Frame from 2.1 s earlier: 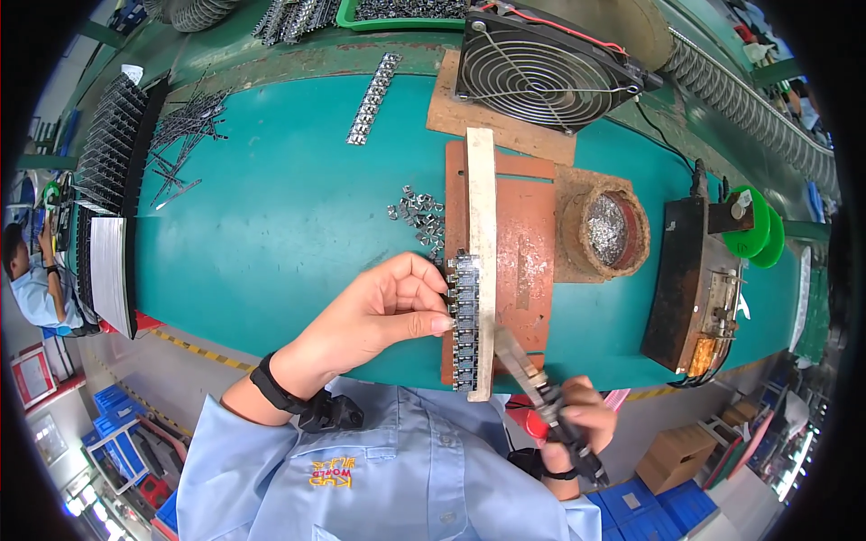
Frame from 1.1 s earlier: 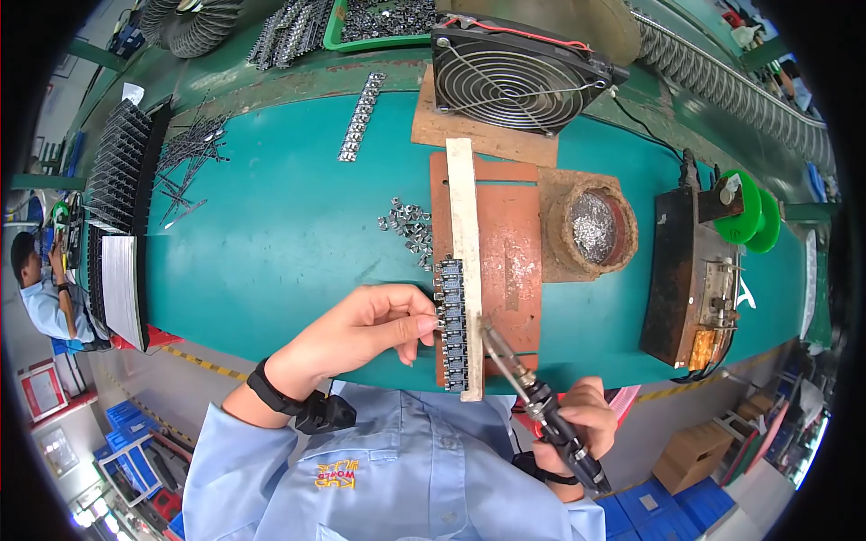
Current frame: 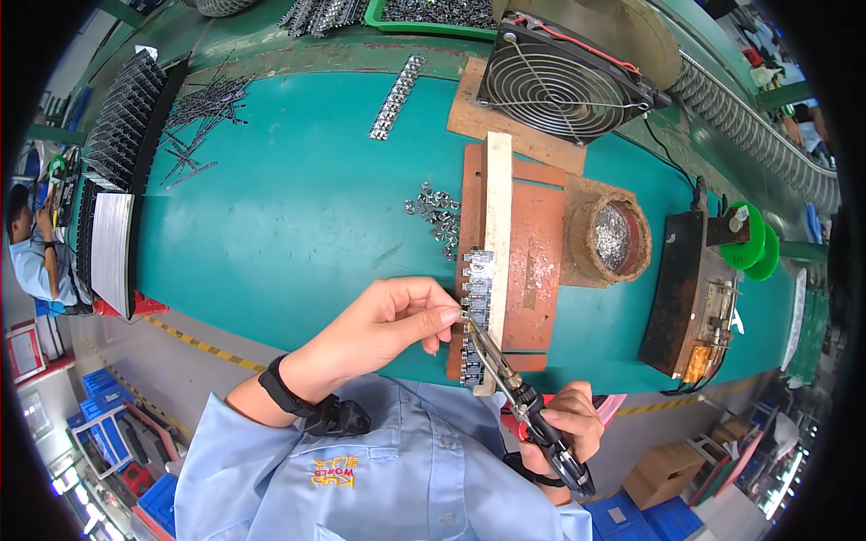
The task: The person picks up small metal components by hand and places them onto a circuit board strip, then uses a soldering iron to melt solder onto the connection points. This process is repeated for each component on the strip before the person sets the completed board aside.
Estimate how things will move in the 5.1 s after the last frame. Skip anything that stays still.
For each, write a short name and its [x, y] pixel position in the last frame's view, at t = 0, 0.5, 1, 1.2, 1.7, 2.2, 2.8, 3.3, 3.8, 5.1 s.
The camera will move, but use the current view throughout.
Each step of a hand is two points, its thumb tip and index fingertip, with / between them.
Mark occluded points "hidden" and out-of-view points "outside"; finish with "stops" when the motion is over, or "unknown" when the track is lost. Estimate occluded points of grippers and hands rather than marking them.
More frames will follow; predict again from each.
soldering iron with black handle: [524, 399] [521, 402] [518, 403] [518, 402] [519, 395] [620, 345] [607, 343] [605, 340] hidden [598, 344]
small metal component: hidden hidden hidden hidden hidden hidden hidden [417, 212] [428, 296] [456, 326]
left hand: [456, 313]/[455, 327] [456, 312]/[455, 329] [455, 315]/[456, 327] [456, 316]/[456, 326] [458, 315]/[456, 327] [457, 315]/[457, 327] [455, 314]/[457, 322] [403, 215]/[405, 205] [421, 296]/[420, 292] [449, 326]/[451, 298]
right hand: [510, 442]/[548, 412] [507, 440]/[545, 416] [505, 439]/[541, 417] [507, 440]/[542, 416] [506, 436]/[542, 409] [590, 364]/[629, 354] [586, 373]/[614, 352] [580, 373]/[613, 354] unknown

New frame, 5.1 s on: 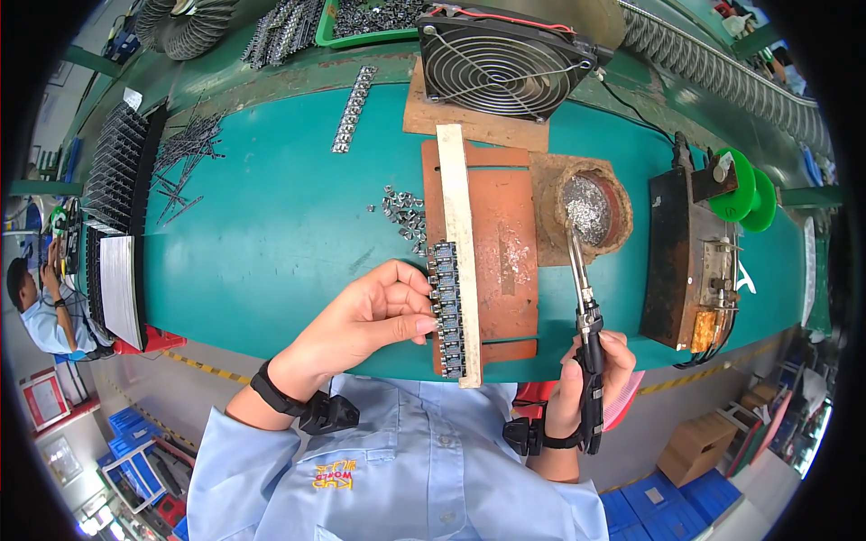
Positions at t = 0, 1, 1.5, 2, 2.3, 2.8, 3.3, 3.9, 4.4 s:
soldering iron with black handle: [590, 323] [529, 407] [514, 397] [518, 399] [514, 402] [598, 362] [587, 316] stops
small metal component: [371, 208] [371, 208] [371, 208] [371, 208] [371, 208] [371, 208] [371, 208] [371, 210] [419, 339]
left hand: [427, 322]/[427, 294] [433, 324]/[433, 293] [435, 322]/[430, 294] [435, 322]/[431, 297] [435, 322]/[429, 300] [432, 322]/[427, 299] [421, 319]/[420, 300] [365, 220]/[357, 207] [411, 343]/[413, 336]
right hand: [567, 363]/[603, 335] [516, 453]/[552, 422] [507, 437]/[535, 408] [508, 440]/[539, 411] [509, 443]/[537, 413] [558, 405]/[599, 378] [563, 353]/[599, 327] [569, 354]/[602, 326] [572, 350]/[601, 324]

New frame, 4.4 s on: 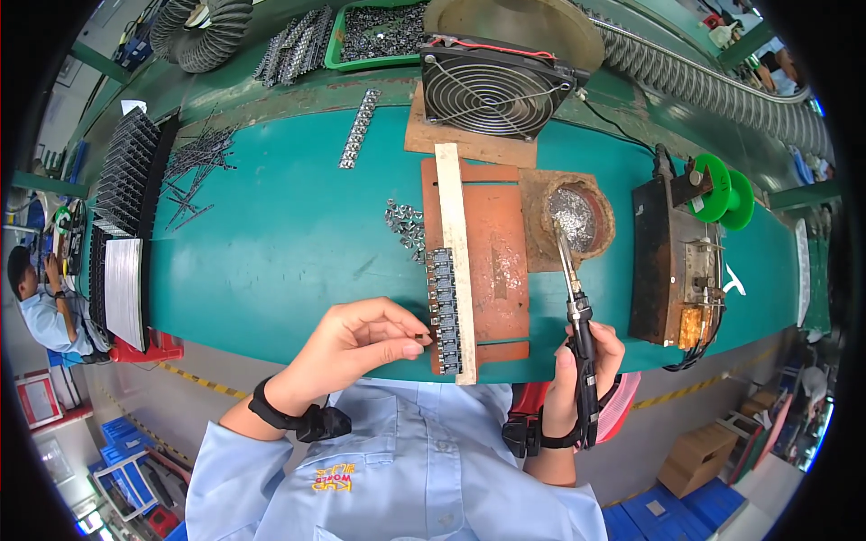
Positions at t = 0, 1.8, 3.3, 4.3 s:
soldering iron with black handle: [579, 312] [578, 316] [511, 402] [579, 362]
small metal component: [419, 338] [438, 336] stops
left hand: [411, 343]/[414, 336] [428, 335]/[425, 314] stops
right hand: [563, 350]/[590, 325] [556, 354]/[590, 329] [506, 443]/[531, 412] [556, 411]/[587, 368]

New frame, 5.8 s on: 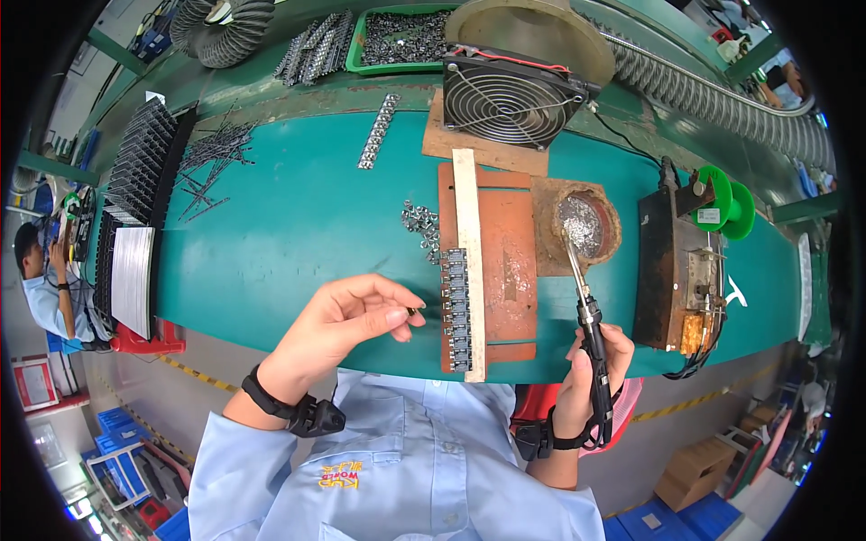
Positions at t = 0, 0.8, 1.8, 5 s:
soldering iron with black handle: [590, 315] [590, 314] [588, 315] [517, 411]
small metal component: [411, 311] [441, 348] [443, 345] hidden
left hand: [403, 310]/[410, 305] [430, 344]/[429, 330] [437, 341]/[434, 323] unknown
right hand: [577, 352]/[603, 325] [577, 351]/[602, 323] [572, 355]/[600, 328] [517, 452]/[539, 420]

